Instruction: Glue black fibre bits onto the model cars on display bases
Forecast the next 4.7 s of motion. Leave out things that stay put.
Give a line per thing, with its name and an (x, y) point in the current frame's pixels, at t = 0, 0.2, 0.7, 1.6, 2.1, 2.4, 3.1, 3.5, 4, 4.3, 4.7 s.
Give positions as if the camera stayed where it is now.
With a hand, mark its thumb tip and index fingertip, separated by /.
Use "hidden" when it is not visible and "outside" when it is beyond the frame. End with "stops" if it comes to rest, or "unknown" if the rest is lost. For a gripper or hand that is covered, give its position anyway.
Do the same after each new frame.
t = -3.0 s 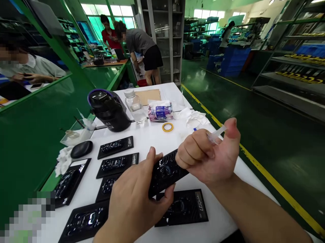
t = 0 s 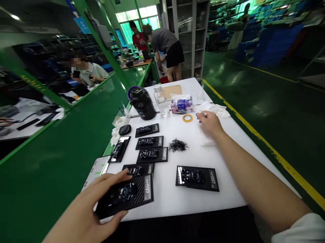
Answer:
model car on black base: (125, 195) (127, 208) (132, 191) (132, 185) stops
left hand: (118, 204)/(125, 177) (120, 213)/(130, 187) (126, 196)/(120, 171) (180, 145)/(180, 136) (184, 140)/(185, 137) (183, 138)/(184, 142) (176, 141)/(178, 140) (177, 141)/(180, 145) (178, 139)/(180, 150) (178, 140)/(179, 144) (178, 143)/(182, 140)
right hand: (196, 113)/(200, 119) (201, 112)/(210, 105) (191, 145)/(191, 147) (189, 138)/(186, 141) (184, 138)/(181, 140) (184, 139)/(180, 137) (184, 139)/(183, 140) (184, 142)/(183, 143) (184, 143)/(184, 146) (184, 139)/(185, 141) (185, 140)/(186, 141)

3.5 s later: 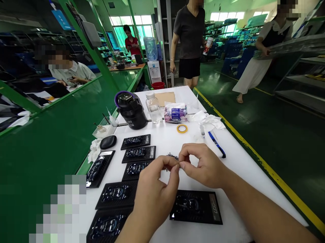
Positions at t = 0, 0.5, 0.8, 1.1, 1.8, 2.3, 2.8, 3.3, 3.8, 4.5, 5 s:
left hand: (175, 164)/(178, 170) (176, 163)/(178, 175) (176, 164)/(178, 169) (176, 168)/(182, 166) (177, 172)/(183, 169) (132, 166)/(131, 169) (131, 160)/(132, 164) (138, 152)/(138, 156) (141, 152)/(140, 156) (139, 150)/(132, 149) (139, 150)/(133, 148)
right hand: (182, 166)/(181, 168) (183, 167)/(183, 170) (183, 163)/(184, 164) (185, 165)/(185, 165) (184, 166)/(185, 168) (171, 173)/(167, 172) (157, 175)/(157, 168) (151, 164)/(147, 155) (150, 165)/(144, 153) (147, 161)/(143, 152) (148, 157)/(143, 152)

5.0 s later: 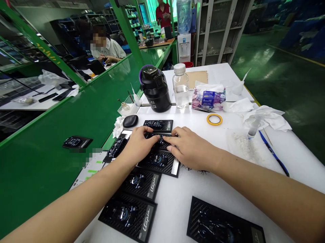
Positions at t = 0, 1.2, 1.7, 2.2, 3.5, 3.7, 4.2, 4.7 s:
left hand: (158, 135)/(152, 131) (161, 138)/(152, 131) (162, 139)/(153, 130) (160, 136)/(151, 130) (162, 137)/(152, 130) (161, 138)/(151, 129) (151, 140)/(145, 128) (144, 149)/(148, 124)
right hand: (168, 146)/(163, 139) (168, 149)/(163, 141) (168, 152)/(165, 143) (167, 152)/(162, 139) (170, 148)/(164, 137) (169, 150)/(163, 139) (171, 147)/(165, 137) (176, 148)/(170, 133)

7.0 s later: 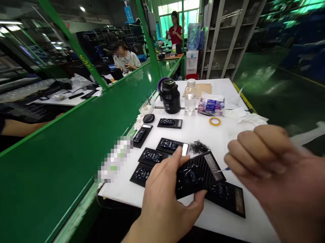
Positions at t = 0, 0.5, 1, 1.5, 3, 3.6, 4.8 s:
clear glue syringe: (244, 164) (278, 143) (276, 145) (275, 146) (279, 177) (274, 178) hidden
model car on black base: (197, 175) (206, 172) (204, 172) (203, 173) (195, 126) stops
model car on black base: (224, 196) (224, 196) (224, 196) (224, 196) (216, 186) (214, 186) (222, 189)
left hand: (194, 187)/(181, 148) (207, 181)/(201, 144) (206, 179)/(201, 147) (206, 177)/(201, 147) (209, 197)/(208, 167) (210, 193)/(208, 167) (217, 201)/(208, 167)
right hand: outside/(280, 166) (320, 119)/(272, 165) (305, 120)/(270, 165) (301, 122)/(268, 165) (312, 166)/(271, 191) (296, 163)/(267, 191) unknown

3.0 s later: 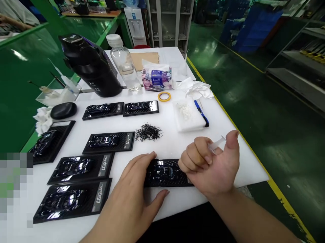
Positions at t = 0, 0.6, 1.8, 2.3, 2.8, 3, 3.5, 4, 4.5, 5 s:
clear glue syringe: (215, 145) (211, 149) hidden hidden (220, 87) (206, 95) (191, 107) (192, 105) stops
model car on black base: (168, 173) (166, 173) (174, 173) (172, 166) (172, 166) (172, 166) (172, 166) (169, 163) (162, 159) (162, 159)
model car on black base: (51, 142) (51, 142) (51, 142) (49, 143) (64, 164) (66, 178) (89, 202) (170, 204) (161, 188) (159, 183)
left hand: (160, 190)/(154, 157) (162, 184)/(156, 156) (170, 189)/(156, 156) (47, 152)/(17, 147) (40, 192)/outside unknown
right hand: (238, 127)/(210, 162) (226, 128)/(207, 164) unknown

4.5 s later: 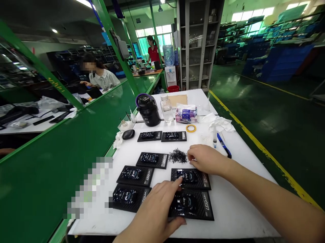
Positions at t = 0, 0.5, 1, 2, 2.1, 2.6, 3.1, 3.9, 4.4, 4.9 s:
tiny black fibre bit: hidden hidden (189, 153) (184, 161) (185, 161) (187, 165) (187, 169) hidden hidden hidden
left hand: (178, 220)/(183, 179) (168, 174)/(167, 167) (191, 154)/(189, 154) (180, 164)/(183, 164) (181, 164)/(184, 165) (186, 166)/(183, 168) (186, 167)/(184, 175) (177, 208)/(185, 207) (184, 209)/(192, 208) (187, 205)/(191, 207)
right hand: (191, 160)/(191, 162) (192, 155)/(190, 158) (189, 155)/(193, 150) (188, 164)/(187, 166) (188, 164)/(188, 166) (190, 168)/(189, 170) (191, 172)/(192, 174) (213, 210)/(208, 198) (207, 230)/(198, 203) (206, 229)/(193, 203)

